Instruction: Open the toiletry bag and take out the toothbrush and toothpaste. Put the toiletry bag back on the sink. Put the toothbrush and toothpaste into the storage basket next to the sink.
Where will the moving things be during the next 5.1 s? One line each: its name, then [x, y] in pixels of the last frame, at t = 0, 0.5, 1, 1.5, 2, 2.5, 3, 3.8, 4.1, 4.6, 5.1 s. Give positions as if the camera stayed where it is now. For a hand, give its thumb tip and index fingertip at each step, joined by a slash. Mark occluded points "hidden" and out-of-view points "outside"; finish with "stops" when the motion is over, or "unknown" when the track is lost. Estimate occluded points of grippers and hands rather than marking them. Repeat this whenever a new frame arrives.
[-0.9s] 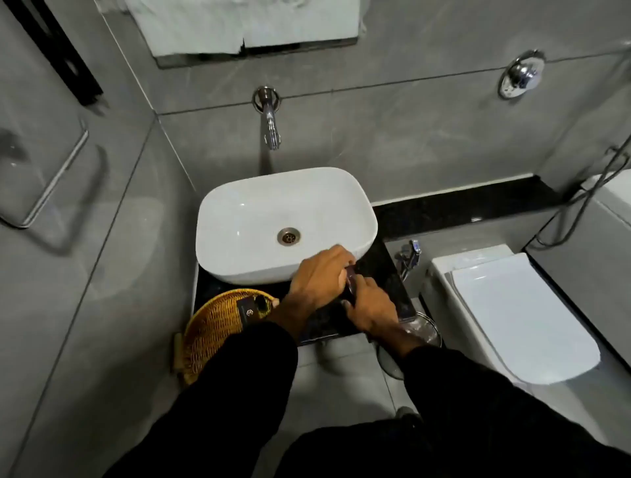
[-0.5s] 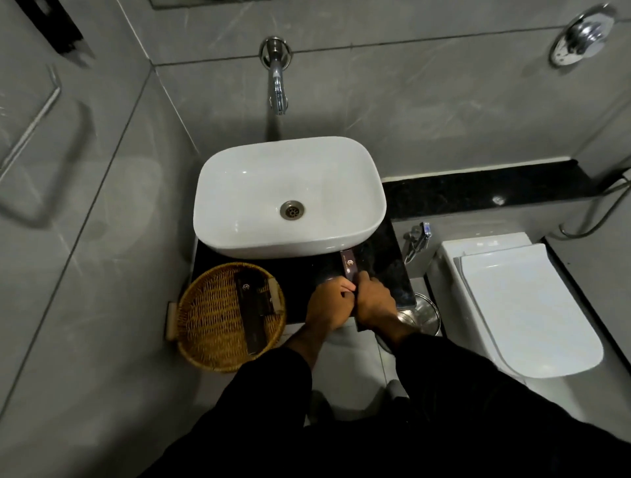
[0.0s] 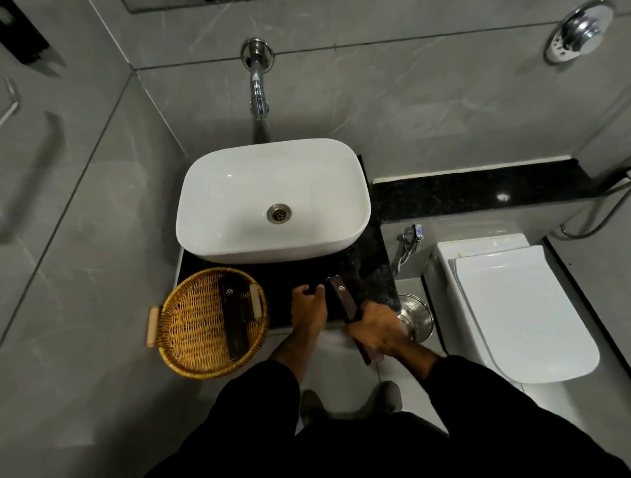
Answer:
dark brown toiletry box: [353, 318] [383, 331] [396, 318] [416, 285] [426, 320] [487, 272] hidden hidden hidden hidden hidden
white toothbrush: hidden hidden hidden [356, 313] [378, 340] [376, 360] [384, 373] [261, 337] [208, 318] [206, 322] [208, 325]
small red and blue toothpaste tube: hidden hidden hidden [367, 323] [371, 343] [369, 351] [373, 362] [228, 339] [197, 331] [194, 312] [193, 315]
left hand: [321, 285]/[308, 288] [341, 301]/[353, 309] [347, 294]/[359, 305] [355, 292]/[363, 300] [402, 295]/[401, 310] [391, 300]/[402, 309] [378, 304]/[390, 313] [220, 333]/[225, 315] [195, 317]/[200, 312] [195, 312]/[194, 308] [193, 315]/[192, 310]
right hand: [346, 330]/[359, 316] [405, 351]/[401, 321] [419, 322]/[429, 304] [400, 287]/[428, 238] [422, 355]/[443, 323] [452, 297]/[470, 289] [398, 335]/[397, 357] [258, 332]/[241, 346] [208, 315]/[199, 321] [208, 314]/[214, 318] [209, 316]/[219, 306]

